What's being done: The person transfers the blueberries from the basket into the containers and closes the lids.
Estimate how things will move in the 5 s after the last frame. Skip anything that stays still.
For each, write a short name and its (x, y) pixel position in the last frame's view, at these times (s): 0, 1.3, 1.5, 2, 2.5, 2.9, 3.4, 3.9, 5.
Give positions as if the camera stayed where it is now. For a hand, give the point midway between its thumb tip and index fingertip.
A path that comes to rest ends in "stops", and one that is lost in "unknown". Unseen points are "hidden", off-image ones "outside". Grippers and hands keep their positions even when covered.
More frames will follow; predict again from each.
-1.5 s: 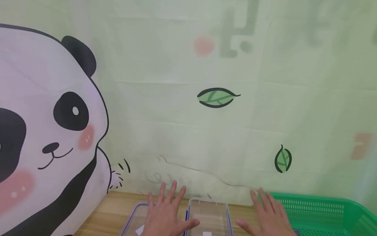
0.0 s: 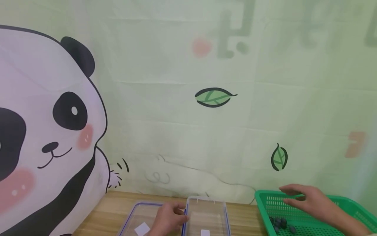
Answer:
blueberry: (293, 229) (293, 229) (293, 229) (292, 228) (284, 198) (279, 186) (270, 191) (243, 204) hidden
right hand: (271, 189) (280, 215) (281, 218) (281, 220) (271, 193) (269, 180) (260, 185) (235, 198) outside

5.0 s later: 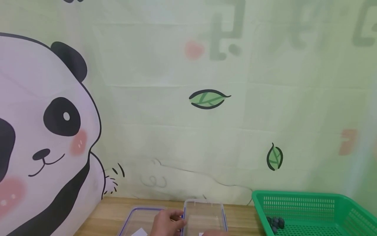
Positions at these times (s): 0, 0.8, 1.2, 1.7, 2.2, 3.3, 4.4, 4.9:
right hand: outside (203, 227) (221, 208) (238, 197) (251, 188) (266, 197) (273, 213) (274, 213)

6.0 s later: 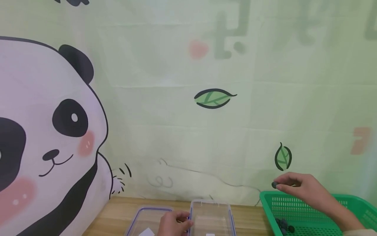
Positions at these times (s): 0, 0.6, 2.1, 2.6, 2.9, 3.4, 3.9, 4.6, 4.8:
blueberry: (274, 185) (262, 188) hidden hidden hidden hidden hidden hidden hidden
right hand: (266, 180) (255, 183) unknown

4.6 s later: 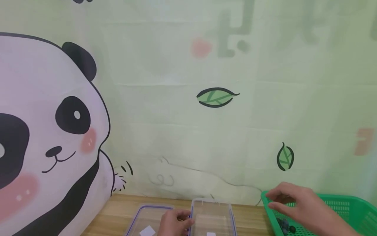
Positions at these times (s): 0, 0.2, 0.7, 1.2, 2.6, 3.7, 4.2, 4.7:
dark blueberry: (292, 229) (292, 229) (292, 229) (292, 229) (292, 229) (279, 188) (270, 194) (261, 202)
right hand: (259, 196) (264, 192) (268, 186) (274, 193) (281, 219) (271, 182) (261, 187) (254, 195)

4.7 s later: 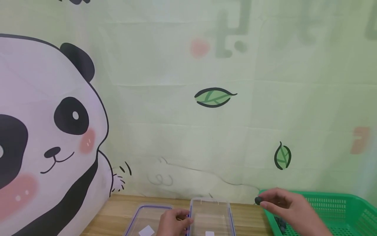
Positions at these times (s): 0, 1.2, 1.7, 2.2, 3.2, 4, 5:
right hand: (251, 194) (211, 233) unknown

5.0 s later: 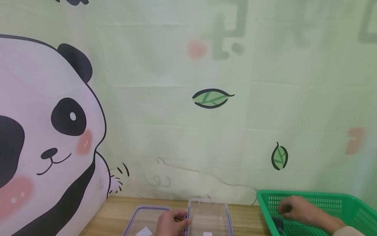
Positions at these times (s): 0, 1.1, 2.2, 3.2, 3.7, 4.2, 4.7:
blueberry: hidden (281, 220) (283, 209) (253, 198) (239, 212) (219, 235) hidden
right hand: (270, 208) (274, 211) (271, 202) (246, 191) (233, 204) (215, 225) outside

